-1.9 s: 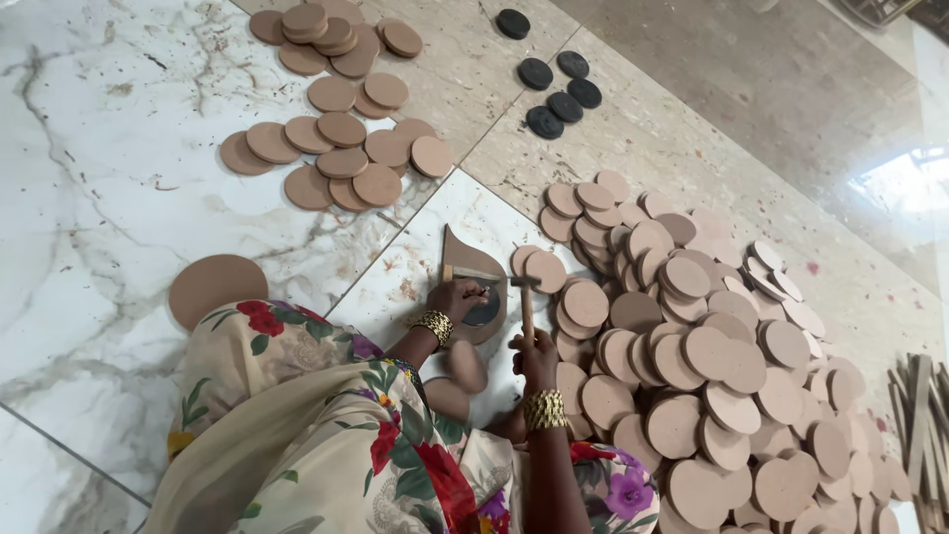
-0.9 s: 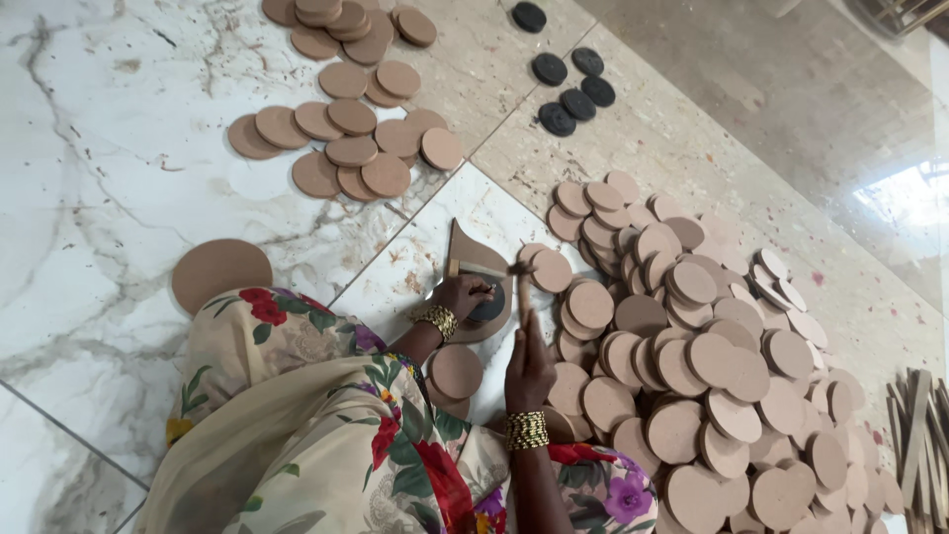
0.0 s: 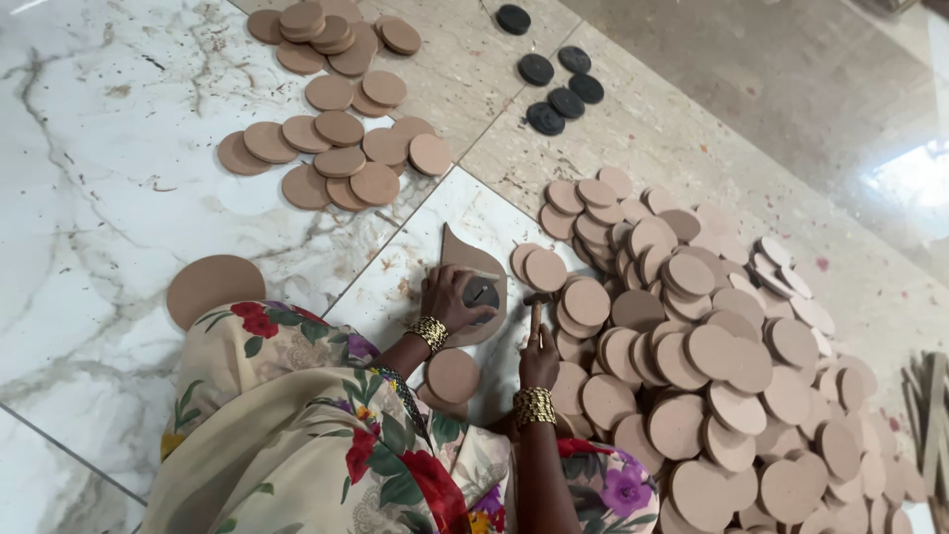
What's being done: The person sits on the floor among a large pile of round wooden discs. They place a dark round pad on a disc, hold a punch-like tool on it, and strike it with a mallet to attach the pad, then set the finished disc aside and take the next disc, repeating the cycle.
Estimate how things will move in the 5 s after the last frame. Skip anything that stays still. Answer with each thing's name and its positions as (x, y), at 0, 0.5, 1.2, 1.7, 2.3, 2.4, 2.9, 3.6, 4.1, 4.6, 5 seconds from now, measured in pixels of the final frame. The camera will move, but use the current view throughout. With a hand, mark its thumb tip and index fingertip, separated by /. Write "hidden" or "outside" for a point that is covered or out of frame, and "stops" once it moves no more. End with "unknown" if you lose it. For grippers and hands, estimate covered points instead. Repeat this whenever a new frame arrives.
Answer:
small wooden-handled hammer: (535, 319) (499, 327) (495, 307) stops
black round pad with centre pin: (480, 295) (459, 306) (467, 290) (477, 286) (518, 263) (511, 276) (483, 279) (459, 298) stops
round tan wooden disc: hidden hidden (469, 321) (530, 304) (585, 278) stops
round tan wooden disc: (375, 182) (375, 182) (375, 182) (375, 182) (375, 182) (375, 182) (375, 182) (375, 182) (404, 219) (416, 267) (450, 285)
round tan wooden disc: (340, 160) (340, 160) (340, 160) (340, 160) (340, 160) (340, 160) (340, 160) (371, 201) (380, 212) (401, 251) (392, 256)
round tan wooden disc: (348, 193) (348, 193) (348, 193) (348, 193) (348, 193) (348, 193) (348, 193) (367, 214) (388, 236) (404, 271) (402, 268)
round tan wooden disc: (307, 187) (307, 187) (307, 187) (307, 187) (307, 187) (307, 187) (307, 187) (348, 222) (357, 227) (370, 259) (363, 260)
left hand: (495, 310)/(477, 272) (463, 325)/(442, 285) (478, 304)/(464, 291) (491, 300)/(489, 275) (524, 270)/(525, 236) (512, 274)/(518, 240) (484, 283)/(490, 253) (397, 219)/(373, 196) (392, 214)/(378, 202) (403, 267)/(395, 248) (447, 278)/(446, 268)
right hand: (536, 326)/(545, 314) (482, 334)/(493, 324) (481, 329)/(496, 313) (532, 309)/(531, 317) (530, 259)/(536, 248) (515, 265)/(520, 257) (480, 275)/(484, 269) (465, 272)/(469, 262) (399, 221)/(405, 208) (418, 269)/(425, 254) (465, 288)/(470, 275)

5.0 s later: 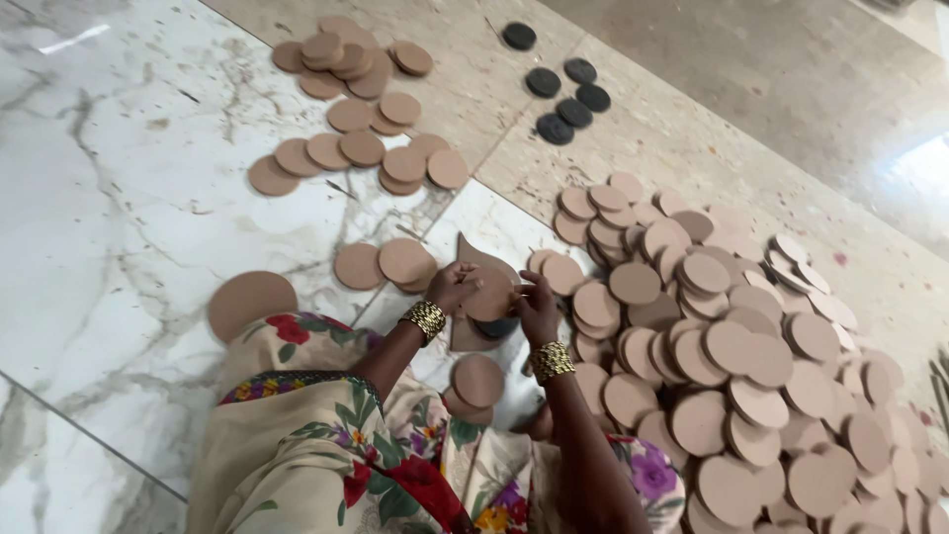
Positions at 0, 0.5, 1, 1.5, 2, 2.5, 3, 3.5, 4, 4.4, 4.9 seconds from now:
small wooden-handled hammer: (553, 327) (553, 327) (553, 327) (553, 327) (553, 327) (516, 331) (518, 326) (518, 321) (520, 315) (508, 318) (497, 309)
black round pad with centre pin: (497, 322) (486, 309) (540, 296) (483, 305) stops
round tan wooden disc: (488, 294) (486, 264) (482, 286) hidden hidden hidden hidden hidden hidden hidden hidden
left hand: (484, 281)/(480, 266) (461, 258)/(453, 245) (474, 283)/(469, 271) (451, 285)/(460, 277) (459, 300)/(464, 275) (458, 317)/(459, 288) (461, 316)/(462, 287) (466, 316)/(465, 287) (471, 299)/(473, 283) (479, 307)/(476, 300) (477, 304)/(473, 300)
right hand: (513, 297)/(520, 277) (480, 328)/(495, 296) (518, 310)/(544, 295) (472, 324)/(489, 298) (471, 328)/(482, 304) (507, 341)/(508, 349) (516, 327)/(522, 329) (517, 319)/(521, 328) (521, 335)/(528, 320) (509, 337)/(517, 326) (498, 329)/(508, 315)

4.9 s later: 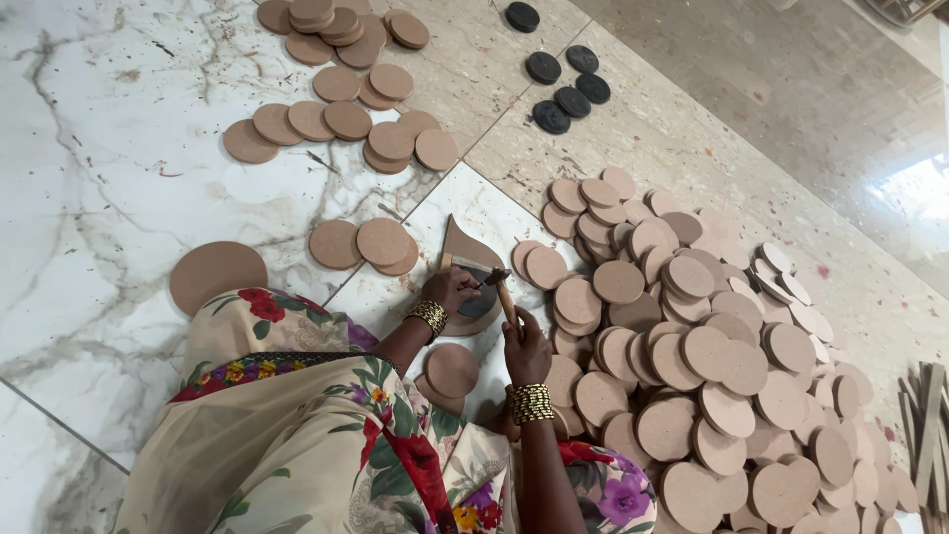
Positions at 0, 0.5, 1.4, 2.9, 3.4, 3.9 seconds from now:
small wooden-handled hammer: (506, 300) (503, 298) (493, 279) (496, 265) (476, 280) (528, 300)
left hand: (479, 291)/(474, 286) (481, 294)/(474, 288) (479, 291)/(471, 285) (476, 298)/(471, 279) (478, 289)/(471, 283) (483, 315)/(466, 260)
right hand: (506, 322)/(517, 306) (506, 323)/(516, 306) (512, 315)/(527, 292) (509, 310)/(526, 289) (504, 320)/(514, 297) (516, 325)/(533, 303)

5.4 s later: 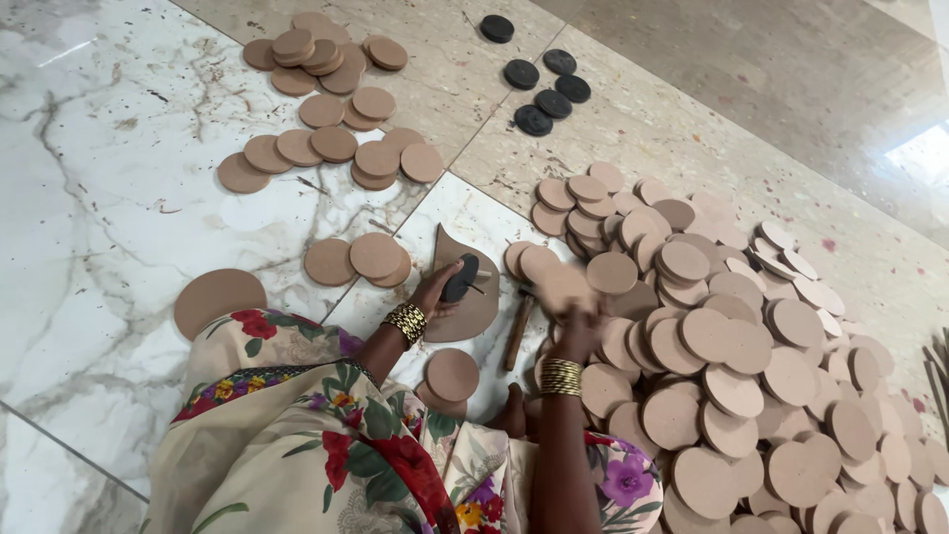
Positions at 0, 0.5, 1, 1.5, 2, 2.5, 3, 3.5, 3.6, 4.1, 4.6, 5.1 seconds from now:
black round pad with centre pin: (460, 279) (482, 284) (483, 306) (484, 307) (521, 291) (481, 297) (483, 306) (466, 304) (464, 301) (469, 296) (469, 297) (460, 291)
round tan wooden disc: (564, 289) (672, 272) (661, 255) stops
round tan wooden disc: (375, 254) (375, 254) (375, 254) (373, 251) (461, 290) (458, 310) (458, 310) hidden hidden hidden hidden hidden
left hand: (459, 263)/(463, 271) (492, 310)/(475, 259) (479, 340)/(482, 275) (397, 273)/(372, 216) (469, 319)/(468, 253) (449, 287)/(454, 265) (461, 284)/(465, 270) (449, 274)/(455, 263) (449, 274)/(455, 263) (458, 294)/(465, 273) (455, 286)/(460, 268) (449, 280)/(454, 260)
right hand: (576, 300)/(604, 290) (503, 311)/(517, 293) (485, 306)/(484, 308) (487, 308)/(487, 309) (524, 295)/(524, 292) (493, 299)/(488, 299) (490, 312)/(501, 308) (459, 336)/(490, 292) (460, 332)/(486, 289) (468, 325)/(487, 294) (482, 323)/(487, 302) (473, 321)/(475, 294)

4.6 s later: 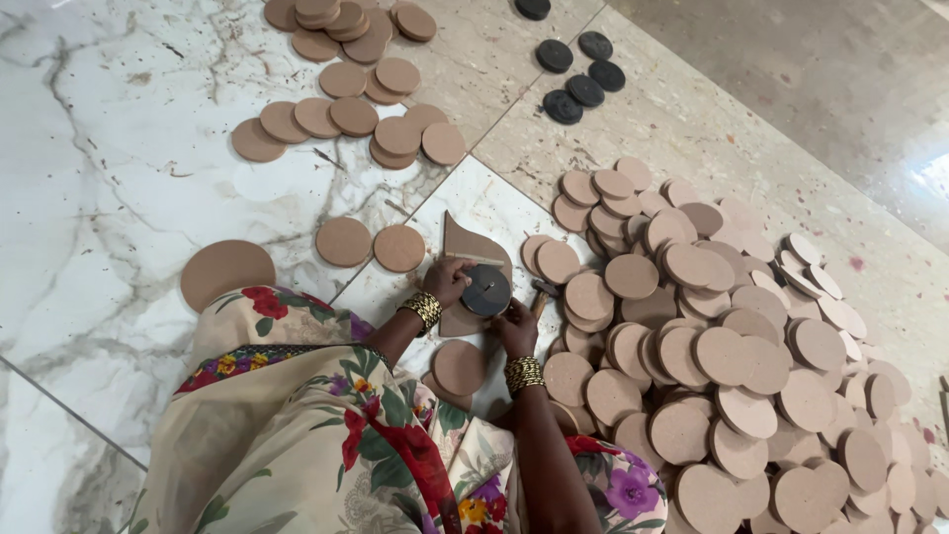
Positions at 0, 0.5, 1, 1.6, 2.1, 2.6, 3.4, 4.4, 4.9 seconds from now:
small wooden-handled hammer: (538, 307) (538, 307) (538, 307) (538, 307) (538, 307) (523, 309) (465, 280) (518, 292) (545, 306)
left hand: (472, 278)/(478, 260) (466, 272)/(473, 251) (486, 280)/(484, 272) (492, 283)/(487, 275) (488, 283)/(481, 277) (486, 283)/(481, 277) (488, 279)/(480, 276) (489, 280)/(478, 276) (496, 300)/(476, 254)
right hand: (496, 317)/(502, 296) (487, 315)/(491, 288) (487, 315)/(497, 288) (486, 314)/(500, 287) (487, 313)/(500, 286) (511, 324)/(512, 329) (500, 317)/(510, 292) (524, 312)/(532, 297) (519, 315)/(540, 300)

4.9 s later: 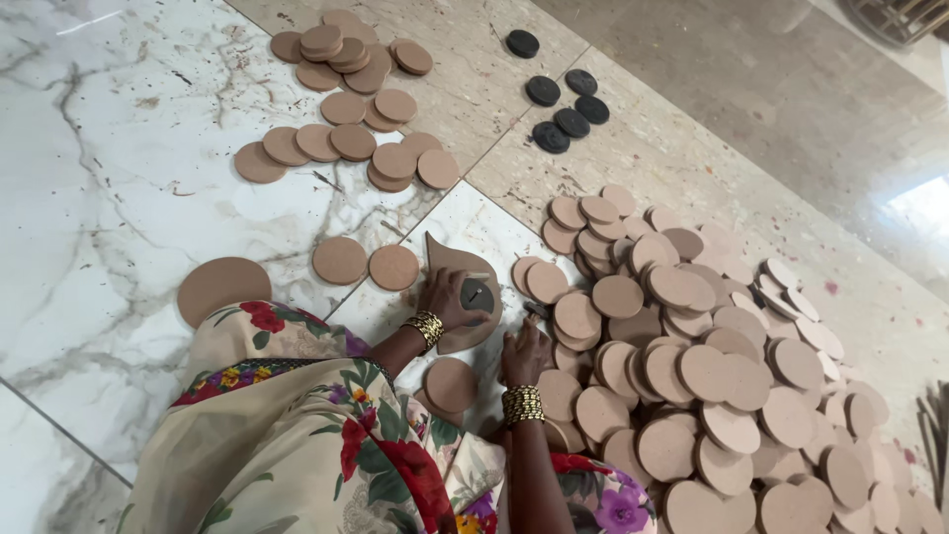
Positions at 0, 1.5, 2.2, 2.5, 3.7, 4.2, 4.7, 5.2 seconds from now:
small wooden-handled hammer: (532, 322) (520, 359) (535, 326) (527, 325) (506, 313) (514, 319) (494, 354) (494, 354)
black round pad with centre pin: (476, 297) (473, 292) (485, 302) (484, 308) (486, 303) (486, 303) (488, 303) (514, 304)
round tan wooden disc: (393, 267) (393, 267) (393, 267) (393, 267) (398, 257) (415, 263) (416, 263) (449, 258)
left hand: (485, 319)/(466, 274) (485, 287)/(480, 279) (496, 331)/(491, 282) (486, 340)/(488, 289) (415, 280)/(399, 220) (459, 272)/(449, 244) (457, 294)/(434, 232) (472, 289)/(446, 235)
right hand: (508, 335)/(528, 319) (557, 330)/(556, 334) (510, 347)/(533, 326) (511, 342)/(525, 328) (503, 324)/(505, 320) (514, 325)/(525, 310) (503, 316)/(509, 316) (529, 320)/(528, 323)

